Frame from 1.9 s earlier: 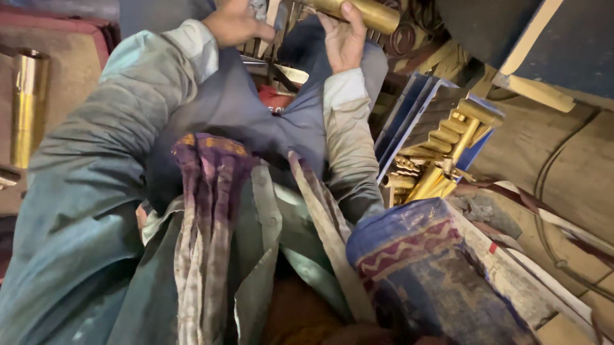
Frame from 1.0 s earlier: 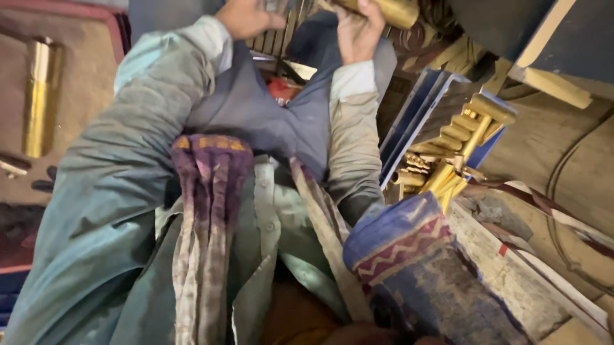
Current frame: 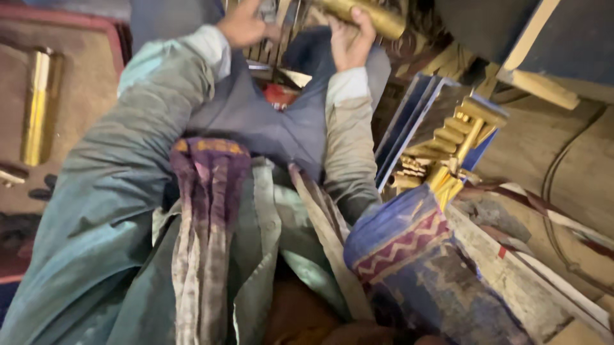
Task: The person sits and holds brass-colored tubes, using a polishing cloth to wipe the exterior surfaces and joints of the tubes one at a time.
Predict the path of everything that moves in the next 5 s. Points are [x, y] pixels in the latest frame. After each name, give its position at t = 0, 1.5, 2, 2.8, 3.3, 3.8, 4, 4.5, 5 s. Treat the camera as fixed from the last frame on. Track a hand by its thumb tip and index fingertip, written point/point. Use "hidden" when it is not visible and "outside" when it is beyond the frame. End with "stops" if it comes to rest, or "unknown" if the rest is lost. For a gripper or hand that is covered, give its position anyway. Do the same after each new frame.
brass tube with spout: [355, 12] [364, 35] [348, 5] [364, 2] [325, 3] outside outside outside [322, 14]
gray polishing cloth: [269, 10] [272, 17] [265, 6] outside outside outside outside outside [250, 6]
left hand: [279, 38]/[278, 4] outside/[293, 12] outside outside outside outside outside outside outside
right hand: [357, 13]/[354, 5] [369, 58]/[385, 20] [348, 8]/outside [358, 2]/outside [338, 4]/outside outside outside [336, 2]/outside [345, 26]/[338, 10]

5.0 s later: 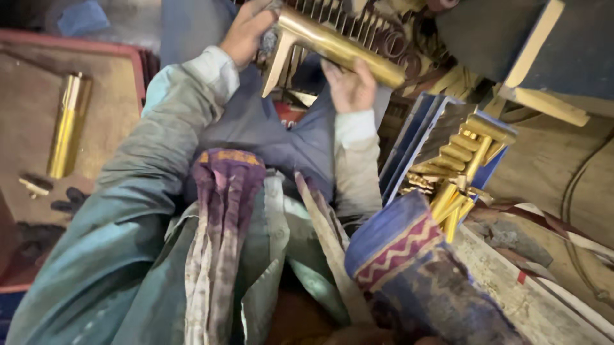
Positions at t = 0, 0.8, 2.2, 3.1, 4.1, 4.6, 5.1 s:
brass tube with spout: [336, 46] [353, 135] [336, 145] [328, 141] [343, 143] [348, 129] [330, 129]
gray polishing cloth: [270, 40] [261, 112] [247, 122] [246, 122] [259, 137] [265, 131] [287, 156]
left hand: [276, 11]/[284, 13] [278, 142]/[281, 85] [270, 144]/[263, 86] [269, 137]/[270, 106] [283, 150]/[282, 120] [289, 160]/[292, 103] [308, 178]/[295, 139]
right hand: [358, 56]/[351, 41] [371, 169]/[379, 123] [357, 189]/[370, 138] [361, 173]/[362, 125] [373, 161]/[375, 123] [379, 149]/[376, 124] [337, 110]/[330, 94]

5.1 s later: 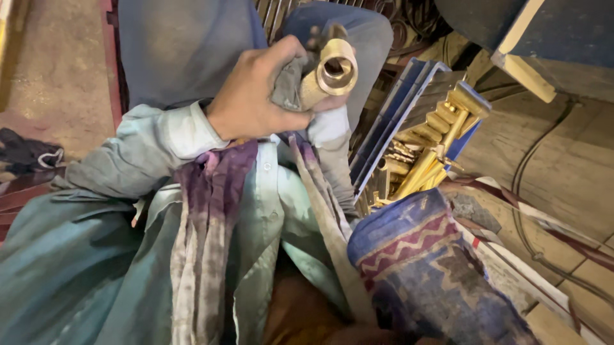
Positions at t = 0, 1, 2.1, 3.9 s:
brass tube with spout: [334, 63] [17, 95] [13, 9] [13, 9]
gray polishing cloth: [289, 82] hidden outside outside
left hand: [310, 112]/[300, 62] [7, 87]/outside outside outside
right hand: [339, 48]/[331, 30] [297, 37]/[275, 32] [248, 55]/[229, 37] unknown

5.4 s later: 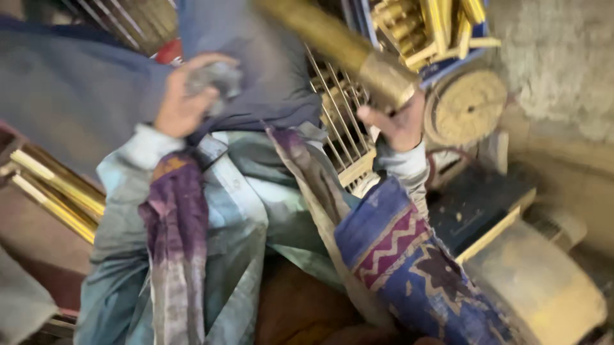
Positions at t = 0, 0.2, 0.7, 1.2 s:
brass tube with spout: [336, 46] [245, 79] [168, 4] outside
gray polishing cloth: [217, 82] [214, 50] [131, 45] [134, 14]
left hand: [214, 88]/[225, 56] [206, 103]/[215, 33] [95, 16]/[113, 8] outside
right hand: [360, 110]/[374, 74] [328, 116]/[323, 87] [227, 71]/[219, 22] [207, 41]/outside

